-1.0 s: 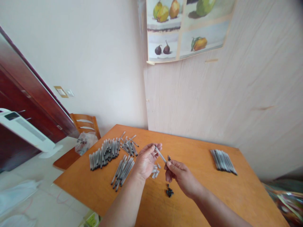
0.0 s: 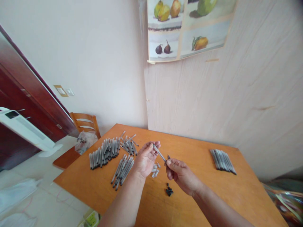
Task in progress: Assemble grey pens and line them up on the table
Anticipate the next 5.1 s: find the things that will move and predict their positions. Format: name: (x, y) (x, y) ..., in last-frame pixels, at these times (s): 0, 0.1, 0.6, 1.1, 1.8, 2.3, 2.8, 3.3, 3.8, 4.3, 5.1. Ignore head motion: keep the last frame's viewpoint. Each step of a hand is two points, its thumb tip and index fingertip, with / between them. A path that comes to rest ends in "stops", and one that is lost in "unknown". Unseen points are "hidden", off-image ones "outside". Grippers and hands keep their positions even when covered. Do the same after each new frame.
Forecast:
grey pen: (160, 153) (159, 153) (160, 151) (160, 151) (160, 155) (147, 150) (142, 152) (139, 153) (140, 152) (146, 145) (156, 150)
translucent pen cap: hidden hidden hidden hidden hidden hidden hidden (160, 167) (163, 164) (162, 152) (168, 158)
left hand: (153, 146)/(153, 145) (153, 145)/(152, 144) (151, 144)/(150, 143) (151, 144)/(151, 143) (163, 154)/(164, 153) (152, 150)/(152, 151) (146, 150)/(145, 152) (144, 151)/(143, 153) (144, 150)/(144, 153) (149, 144)/(149, 147) (161, 151)/(160, 152)
right hand: (169, 161)/(168, 170) (169, 161)/(167, 168) (169, 159)/(169, 166) (171, 159)/(168, 167) (170, 159)/(168, 167) (175, 180)/(176, 184) (163, 170)/(161, 170) (161, 168)/(161, 169) (166, 166)/(163, 166) (164, 155)/(165, 154) (173, 161)/(174, 161)

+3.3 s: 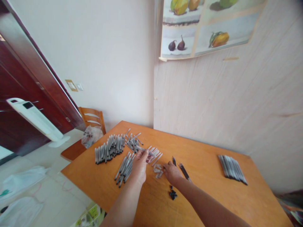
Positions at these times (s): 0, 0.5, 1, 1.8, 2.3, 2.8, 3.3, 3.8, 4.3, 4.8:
grey pen: (145, 152) (145, 151) (152, 144) (163, 151) (172, 162) (176, 164) (174, 160) (166, 155) (162, 152) (165, 156)
translucent pen cap: (164, 168) (167, 165) (168, 154) (176, 160) (187, 171) (192, 172) (189, 169) (178, 165) (169, 167) (166, 173)
left hand: (149, 150)/(149, 153) (150, 150)/(149, 153) (156, 144)/(155, 147) (169, 153)/(167, 153) (180, 163)/(176, 162) (186, 166)/(181, 165) (185, 163)/(180, 163) (174, 159)/(171, 158) (169, 157)/(167, 154) (170, 162)/(170, 157)
right hand: (165, 169)/(164, 170) (170, 167)/(168, 167) (171, 157)/(172, 155) (182, 165)/(182, 164) (196, 175)/(191, 176) (202, 178)/(198, 180) (198, 173)/(195, 177) (185, 169)/(182, 172) (181, 166)/(179, 169) (180, 156)/(178, 152)

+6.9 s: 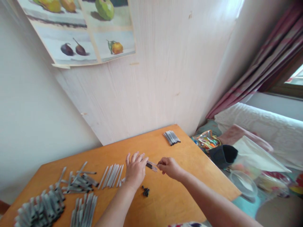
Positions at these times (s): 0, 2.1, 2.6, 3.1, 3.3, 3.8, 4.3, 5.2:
grey pen: (156, 166) (169, 140) stops
right hand: (159, 167)/(159, 168) (173, 144)/(174, 145) (173, 144)/(174, 145) (168, 152)/(168, 154) (165, 157)/(166, 159) (162, 164)/(163, 165) (148, 172)/(150, 174) (143, 173)/(147, 176)

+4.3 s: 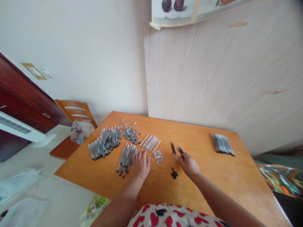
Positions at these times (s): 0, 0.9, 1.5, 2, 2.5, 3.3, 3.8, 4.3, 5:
grey pen barrel: hidden hidden hidden (152, 143) (154, 142) (160, 141) (160, 142) (165, 145) (167, 146)
black ink refill: hidden (174, 152) (176, 148) (179, 144) (179, 143) (183, 138) (183, 139) (179, 140) (172, 143)
left hand: (148, 158)/(147, 152) (153, 151)/(153, 150) (156, 148)/(155, 148) (155, 147)/(155, 146) unknown
right hand: (180, 158)/(181, 160) (176, 155)/(177, 160) (179, 156)/(179, 159) (182, 154)/(182, 157) (184, 148)/(184, 151) (199, 138)/(200, 138) (199, 137)/(200, 137) (191, 135)/(192, 133) (180, 141)/(177, 139)

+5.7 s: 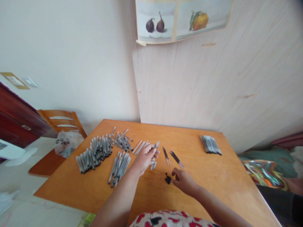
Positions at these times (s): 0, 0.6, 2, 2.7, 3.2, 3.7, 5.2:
black pen end plug: hidden hidden hidden (163, 175) (167, 161) (173, 146) (169, 146)
left hand: (157, 149)/(159, 149) (156, 150)/(157, 149) (154, 151)/(156, 149) (154, 150)/(155, 149) (155, 150)/(156, 149) (160, 149)/(162, 149) (163, 152)/(166, 151)
right hand: (175, 180)/(173, 177) (170, 178)/(170, 175) (161, 189)/(161, 187) (165, 178)/(163, 177) (167, 163)/(168, 164) (176, 146)/(175, 147) (171, 146)/(170, 145)

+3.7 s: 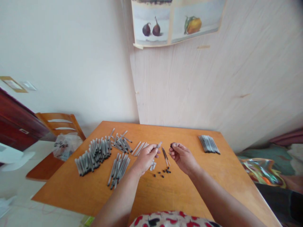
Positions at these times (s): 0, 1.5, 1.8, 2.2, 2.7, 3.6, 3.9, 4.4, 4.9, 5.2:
left hand: (159, 150)/(160, 149) (162, 153)/(165, 151) (162, 153)/(165, 153) (162, 153)/(164, 154) (160, 152)/(164, 152) (162, 152)/(164, 153) (162, 152)/(165, 154) stops
right hand: (174, 146)/(174, 147) (169, 146)/(168, 146) (168, 147)/(168, 146) (168, 148)/(168, 147) (167, 146)/(170, 151) (170, 143)/(168, 145) (169, 145)/(170, 149) stops

